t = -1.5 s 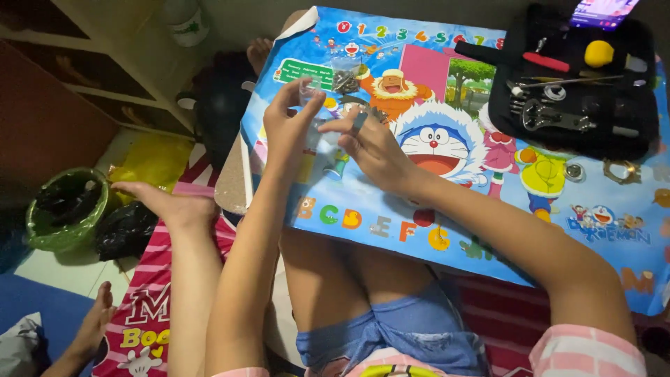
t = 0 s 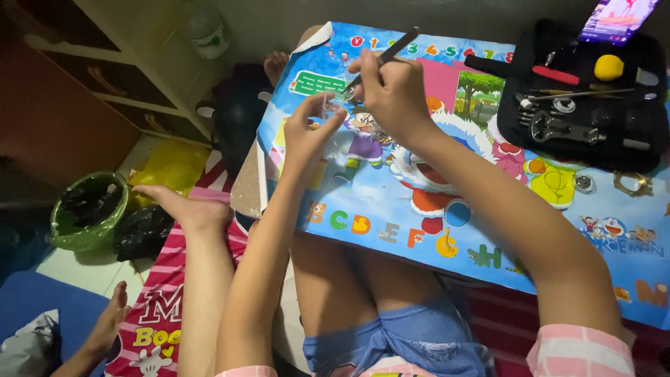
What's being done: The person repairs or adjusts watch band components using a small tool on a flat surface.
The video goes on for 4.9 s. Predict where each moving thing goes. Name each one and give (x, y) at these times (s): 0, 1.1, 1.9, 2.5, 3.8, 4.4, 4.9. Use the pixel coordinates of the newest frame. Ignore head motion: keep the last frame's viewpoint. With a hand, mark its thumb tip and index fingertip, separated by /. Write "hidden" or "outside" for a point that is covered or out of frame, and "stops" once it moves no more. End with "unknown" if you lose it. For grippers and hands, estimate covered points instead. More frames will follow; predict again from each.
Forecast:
metal tweezers: (381, 60) (431, 95) (392, 64) (400, 93) (411, 67) (386, 73) (382, 186)
right hand: (361, 57)/(353, 84) (421, 114)/(423, 123) (380, 62)/(370, 81) (386, 100)/(397, 106) (396, 64)/(395, 90) (370, 72)/(372, 96) (371, 207)/(385, 207)

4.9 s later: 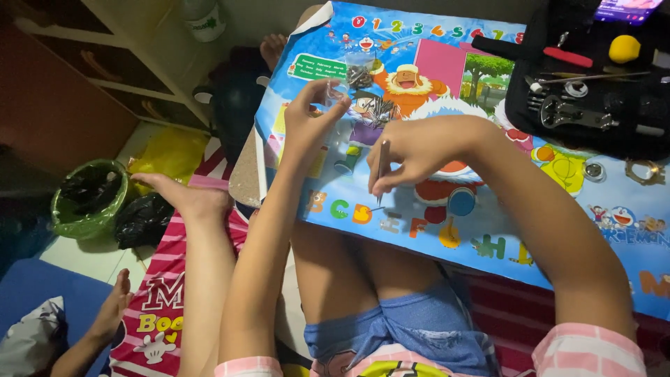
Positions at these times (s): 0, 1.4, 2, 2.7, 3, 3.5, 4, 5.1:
metal tweezers: (383, 173) (422, 47) (404, 90) (411, 66) (402, 60) (401, 84) (393, 100) (420, 53)
small clear plastic container: (335, 93) (337, 93) (337, 93) (342, 94) (346, 96) (344, 96) (342, 97) (347, 99)
left hand: (352, 101)/(338, 82) (351, 104)/(339, 83) (352, 104)/(341, 82) (355, 109)/(345, 86) (360, 111)/(349, 88) (357, 111)/(345, 86) (357, 110)/(345, 87) (361, 114)/(348, 90)
right hand: (372, 195)/(387, 195) (397, 66)/(404, 81) (403, 107)/(411, 114) (389, 79)/(379, 78) (382, 65)/(368, 56) (387, 101)/(393, 100) (386, 115)/(391, 116) (396, 64)/(383, 55)

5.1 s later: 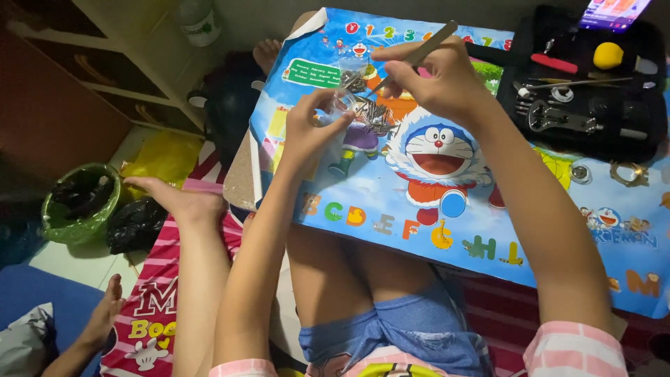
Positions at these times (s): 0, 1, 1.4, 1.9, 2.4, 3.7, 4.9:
metal tweezers: (412, 59) (375, 97) (364, 100) (359, 101) (364, 91) (348, 118) (409, 76)
small clear plastic container: (342, 104) (338, 101) (333, 97) (317, 92) (324, 93) (316, 93) (332, 97)
left hand: (356, 119)/(343, 95) (351, 114)/(339, 90) (349, 109)/(334, 87) (331, 92)/(316, 77) (338, 100)/(322, 83) (332, 98)/(316, 82) (346, 108)/(332, 89)
right hand: (389, 69)/(377, 61) (356, 111)/(359, 107) (350, 104)/(353, 106) (345, 105)/(348, 109) (353, 94)/(347, 95) (337, 121)/(337, 123) (400, 85)/(414, 110)

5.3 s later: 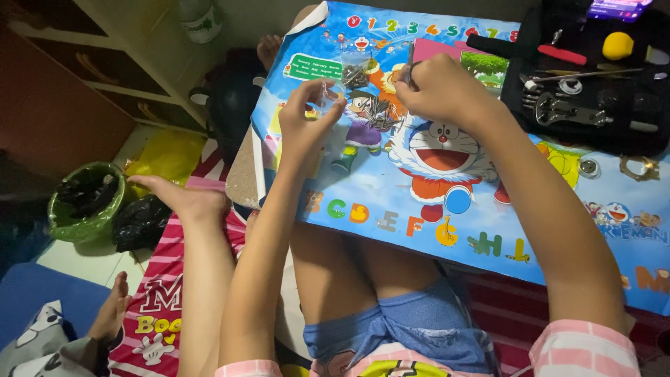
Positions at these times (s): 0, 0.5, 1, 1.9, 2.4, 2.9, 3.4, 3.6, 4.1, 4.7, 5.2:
metal tweezers: (409, 73) (408, 75) (398, 56) (424, 77) (403, 92) (401, 85) (406, 76) (412, 63) (393, 61) (435, 54) (445, 76)
small clear plastic container: (332, 95) (332, 95) (348, 102) (336, 100) (338, 100) (337, 100) (338, 100) (339, 101) (345, 103) stops
left hand: (347, 105)/(333, 85) (347, 105)/(334, 85) (357, 117)/(346, 93) (351, 109)/(340, 90) (352, 110)/(340, 91) (351, 111)/(340, 91) (350, 112)/(341, 91) (352, 114)/(341, 92) (359, 120)/(347, 98) stops
right hand: (404, 84)/(419, 98) (410, 89)/(420, 100) (381, 68)/(370, 62) (410, 82)/(425, 96) (400, 96)/(425, 114) (396, 90)/(409, 112) (402, 84)/(418, 102) (402, 72)/(412, 88) (375, 58)/(360, 47) (422, 42)/(412, 28) (421, 67)/(427, 58)

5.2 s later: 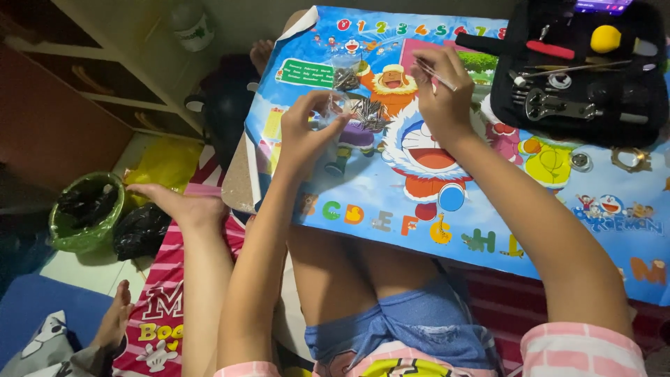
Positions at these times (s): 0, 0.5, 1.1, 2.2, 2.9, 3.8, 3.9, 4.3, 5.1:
metal tweezers: (434, 74) (413, 82) (417, 82) (399, 89) (419, 49) (405, 74) (407, 74) (403, 74) (385, 67)
right hand: (410, 67)/(415, 58) (405, 85)/(393, 88) (406, 85)/(399, 84) (395, 98)/(390, 87) (404, 57)/(398, 46) (400, 87)/(398, 85) (402, 87)/(396, 85) (400, 85)/(394, 84) (374, 77)/(371, 73)

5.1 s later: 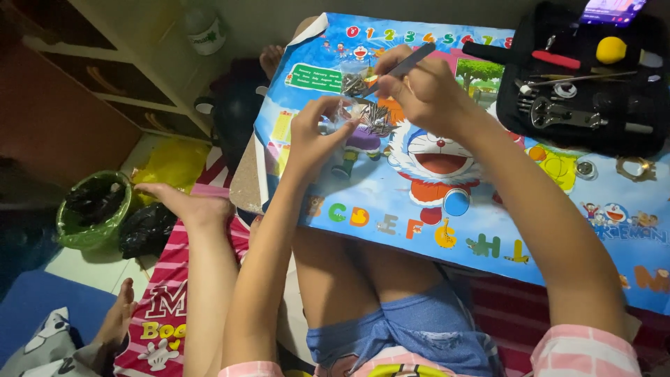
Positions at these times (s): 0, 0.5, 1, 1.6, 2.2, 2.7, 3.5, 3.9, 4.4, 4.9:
metal tweezers: (397, 71) (407, 79) (403, 82) (379, 81) (376, 99) (344, 131) (396, 75) (380, 90) (378, 94) (413, 58)
small clear plastic container: (349, 111) (348, 111) (348, 110) (349, 111) (341, 106) (324, 97) (327, 99) (344, 108) stops
left hand: (360, 124)/(349, 105) (360, 125)/(348, 104) (361, 124)/(349, 105) (360, 125)/(348, 103) (354, 118)/(344, 98) (341, 99)/(328, 86) (339, 107)/(330, 89) (355, 121)/(347, 101) (360, 116)/(349, 103) (355, 120)/(346, 101)
right hand: (386, 81)/(383, 77) (404, 92)/(416, 99) (400, 94)/(400, 93) (369, 93)/(376, 96) (370, 118)/(382, 121) (333, 137)/(336, 139) (374, 83)/(372, 72) (368, 96)/(364, 83) (364, 95)/(361, 88) (401, 71)/(390, 66)

